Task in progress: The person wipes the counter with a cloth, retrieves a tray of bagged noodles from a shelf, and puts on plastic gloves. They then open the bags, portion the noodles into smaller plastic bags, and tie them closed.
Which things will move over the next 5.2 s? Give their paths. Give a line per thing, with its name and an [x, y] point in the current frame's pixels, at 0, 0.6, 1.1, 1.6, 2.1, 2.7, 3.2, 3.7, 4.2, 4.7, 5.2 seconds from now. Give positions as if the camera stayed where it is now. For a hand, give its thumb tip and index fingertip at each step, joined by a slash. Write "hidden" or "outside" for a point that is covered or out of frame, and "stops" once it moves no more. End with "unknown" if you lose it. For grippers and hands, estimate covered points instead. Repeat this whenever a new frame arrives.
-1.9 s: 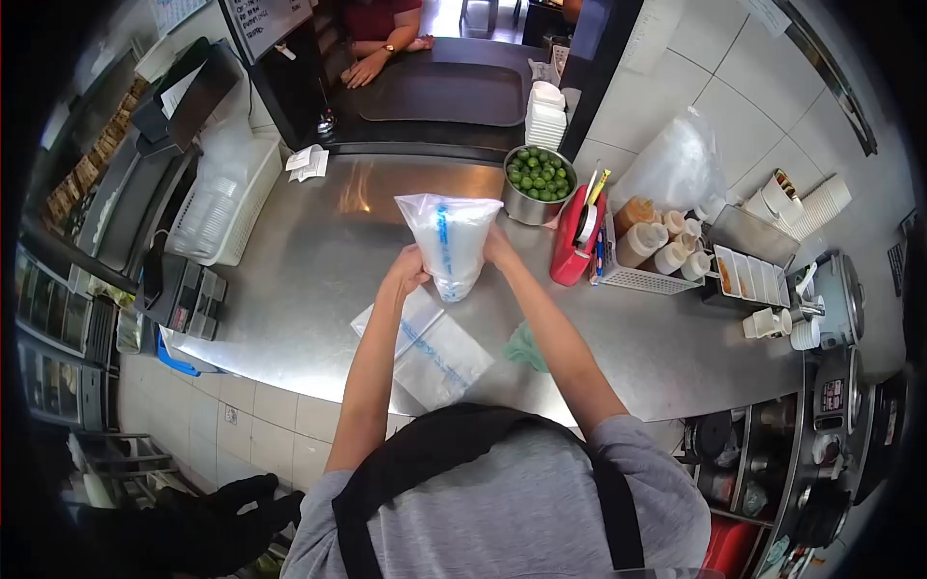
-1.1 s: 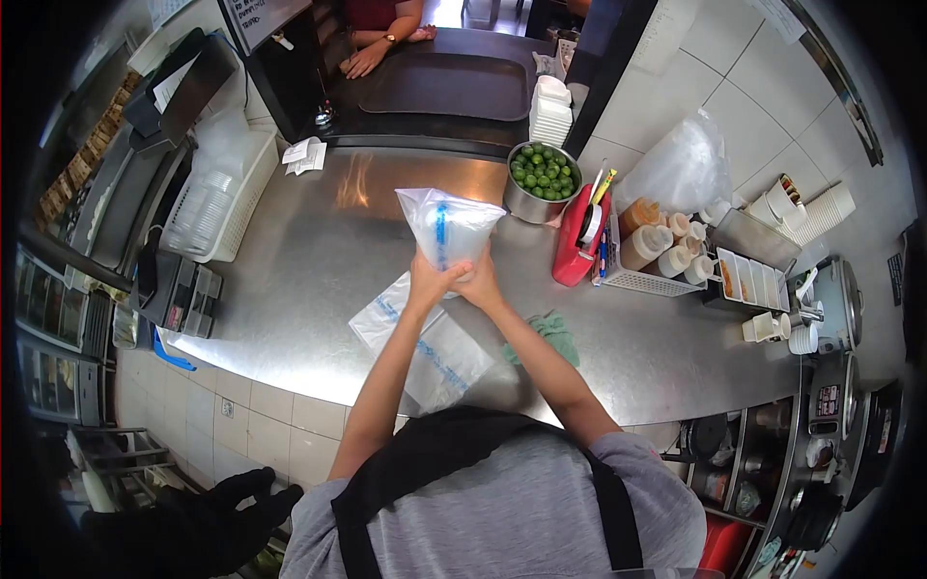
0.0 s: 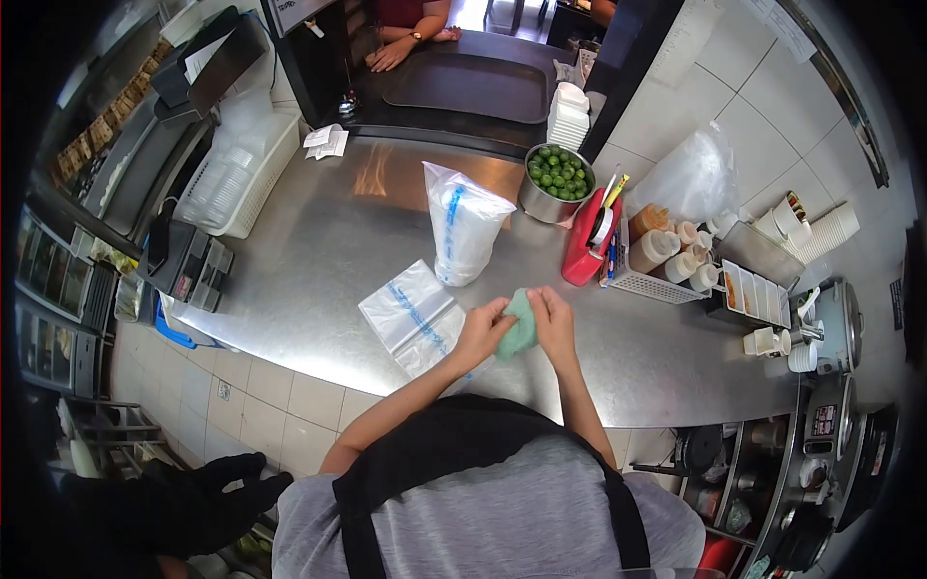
green cloth: [517, 324] [562, 338] stops
clear plastic bag with blue print: [419, 321] [419, 321] [448, 350] [439, 347] [451, 351] [465, 353] [436, 244] [476, 220] hidden hidden hidden
clear plastic bag with blue print: hidden hidden hidden [531, 332] hidden hidden hidden [478, 293] [490, 287] [475, 348] [460, 347]
left hand: [516, 321]/[514, 313] [398, 318]/[395, 311] [423, 313]/[412, 298] [404, 303]/[396, 308] [446, 300]/[431, 306] [432, 288]/[460, 309] [458, 185]/[453, 183] [449, 224]/[445, 213] [475, 289]/[451, 252] [482, 291]/[479, 276] [464, 260]/[456, 244]
right hand: [529, 293]/[532, 300] [526, 305]/[540, 279] [457, 320]/[455, 310] [575, 284]/[575, 283] [495, 327]/[489, 302] [520, 308]/[516, 331] [516, 198]/[510, 202] [493, 222]/[499, 212] [529, 254]/[512, 249] [492, 273]/[480, 262] [473, 312]/[468, 302]

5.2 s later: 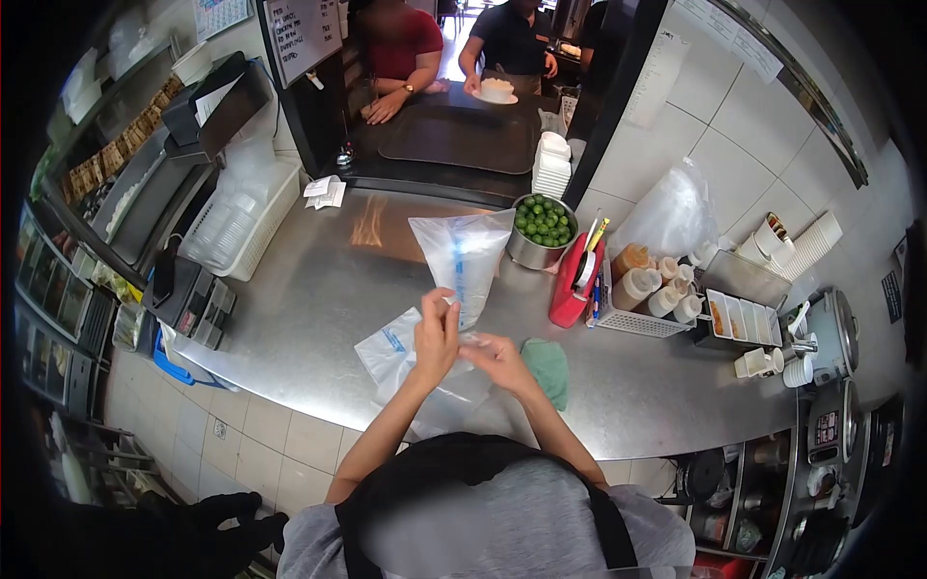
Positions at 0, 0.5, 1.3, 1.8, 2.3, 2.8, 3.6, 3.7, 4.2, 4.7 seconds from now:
clear plastic bag with blue print: [452, 386] [452, 379] [463, 383] [486, 389] [476, 296] [459, 259] hidden hidden hidden hidden
clear plastic bag with blue print: hidden hidden hidden hidden [429, 384] [429, 384] [445, 381] [451, 377] [461, 376] [426, 340]
left hand: [454, 306]/[446, 292] [437, 336]/[444, 318] [457, 333]/[460, 335] [449, 349]/[450, 370] [453, 217]/[449, 216] [435, 263]/[438, 257] [415, 353]/[414, 346] [433, 352]/[428, 348] [434, 336]/[429, 341] [369, 315]/[367, 312]
right hand: [463, 354]/[459, 345] [503, 339]/[483, 326] [492, 353]/[488, 306] [518, 335]/[513, 353] [522, 216]/[518, 217] [478, 266]/[483, 254] [468, 353]/[468, 335] [460, 356]/[460, 337] [492, 334]/[488, 329] [588, 332]/[586, 324]

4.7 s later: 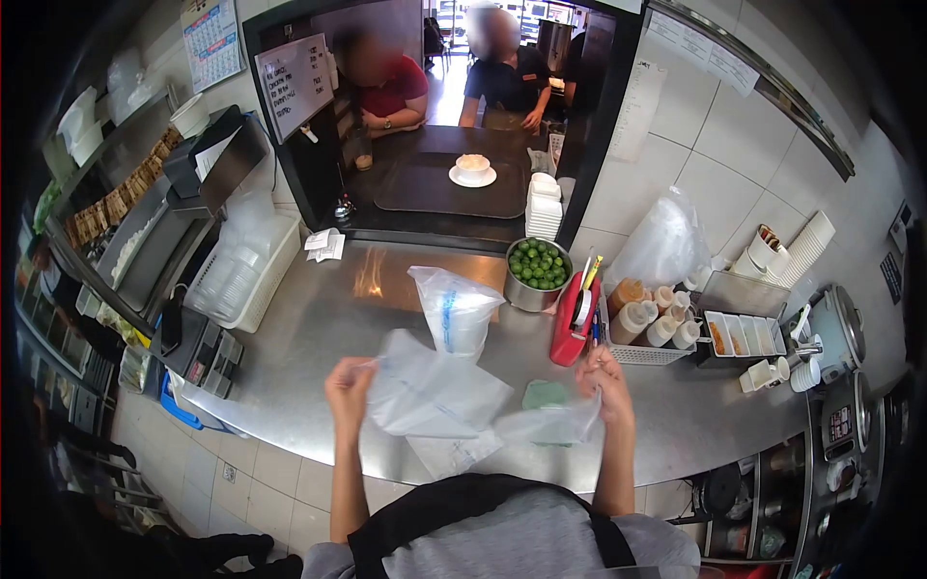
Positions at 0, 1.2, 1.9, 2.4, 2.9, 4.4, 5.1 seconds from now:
clear plastic bag with blue print: [430, 389] [444, 327] [457, 319] hidden hidden hidden hidden
clear plastic bag with blue print: [550, 421] [501, 372] [457, 388] [501, 372] [489, 402] [470, 421] [451, 310]
left hand: [374, 368]/[373, 366] [455, 290]/[456, 281] [434, 324]/[421, 305] [498, 380]/[460, 314] [455, 361]/[459, 358] [423, 365]/[438, 379] [439, 285]/[436, 285]
right hand: [586, 371]/[584, 363] [505, 303]/[501, 296] [484, 330]/[486, 323] [514, 328]/[520, 336] [525, 342]/[520, 348] [499, 399]/[485, 391] [486, 271]/[488, 274]

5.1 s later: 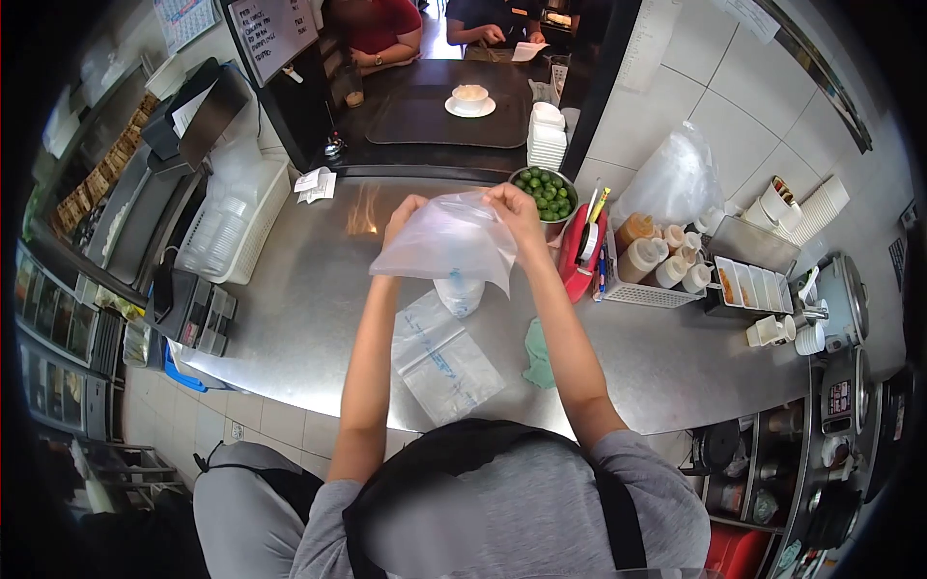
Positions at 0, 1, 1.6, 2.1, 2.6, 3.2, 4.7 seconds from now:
clear plastic bag with blue print: [443, 362] [443, 362] [443, 362] [443, 362] [443, 362] [439, 383] [403, 424]
left hand: [433, 215]/[431, 215] [349, 300]/[349, 279] outside [554, 357]/[565, 350] [411, 326]/[400, 318] [422, 352]/[415, 346] [424, 349]/[425, 359]
right hand: [484, 199]/[487, 202] [619, 238]/[608, 229] outside [701, 514]/[699, 487] [720, 404]/[705, 385] [453, 355]/[448, 325] [480, 393]/[468, 383]

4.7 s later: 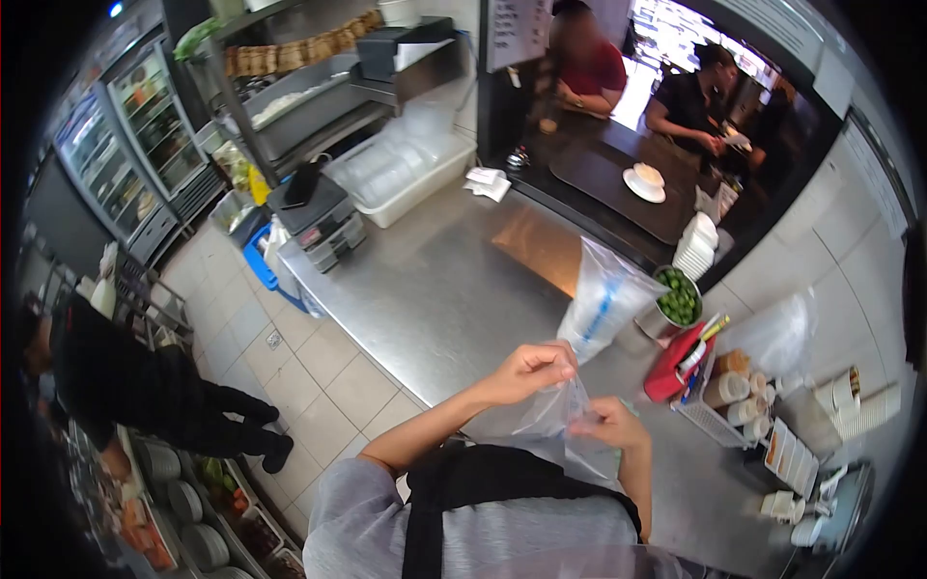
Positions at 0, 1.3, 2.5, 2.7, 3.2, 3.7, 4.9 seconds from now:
upright stack covered in plastic bags: [601, 300] [601, 300] [601, 300] [601, 300] [601, 300] [598, 324] [603, 357]
clear plastic bag with blue print: [558, 423] [615, 305] hidden hidden hidden hidden hidden
clear plastic bag with blue print: hidden [569, 381] [587, 402] [599, 403] [625, 325] [601, 309] hidden
left hand: [572, 374]/[563, 382] [577, 297]/[574, 292] [591, 338]/[594, 355] [603, 355]/[601, 373] [596, 268]/[598, 266] [579, 318]/[589, 280] [592, 384]/[596, 333]
right hand: [573, 432]/[568, 419] [612, 313]/[620, 303] [602, 415]/[593, 404] [650, 364]/[638, 356] [642, 284]/[643, 282] [610, 316]/[612, 311] [609, 347]/[631, 328]

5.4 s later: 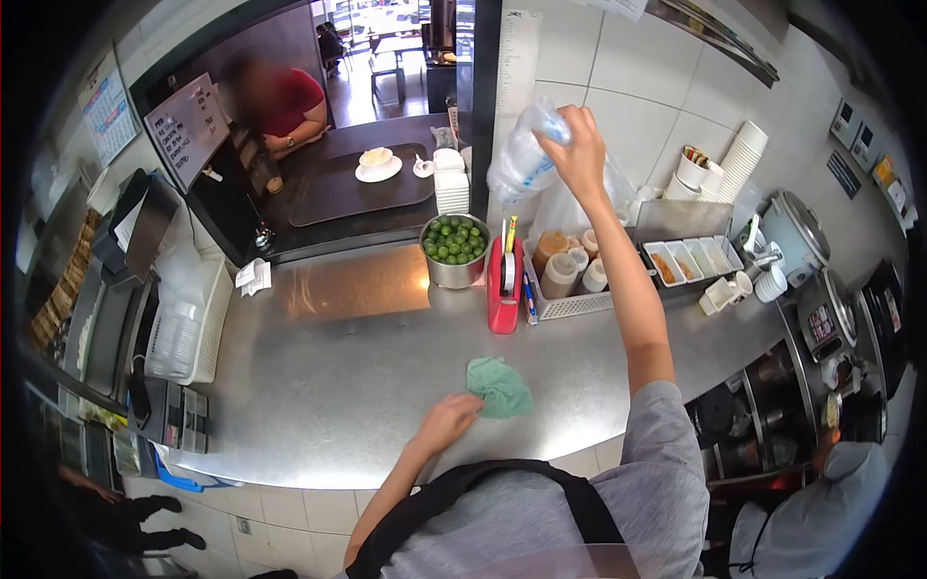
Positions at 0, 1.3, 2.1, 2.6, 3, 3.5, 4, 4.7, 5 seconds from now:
metal tray of bagged noodles: hidden hidden hidden hidden hidden [119, 418] [121, 415] [141, 464] [170, 503]
left hand: [476, 421]/[481, 398] [312, 550]/[289, 528] [164, 521]/[164, 513] [123, 400]/[126, 400] [124, 384]/[127, 381] [115, 427]/[117, 428] [114, 427]/[117, 430] [126, 470]/[131, 470] [151, 500]/[157, 500]
right hand: [540, 135]/[557, 119] [288, 454]/[286, 435] [156, 502]/[153, 493] [137, 467]/[140, 459] [125, 389]/[130, 379] [127, 375]/[135, 371] [125, 380]/[133, 380] [154, 457]/[162, 464] [182, 502]/[190, 505]

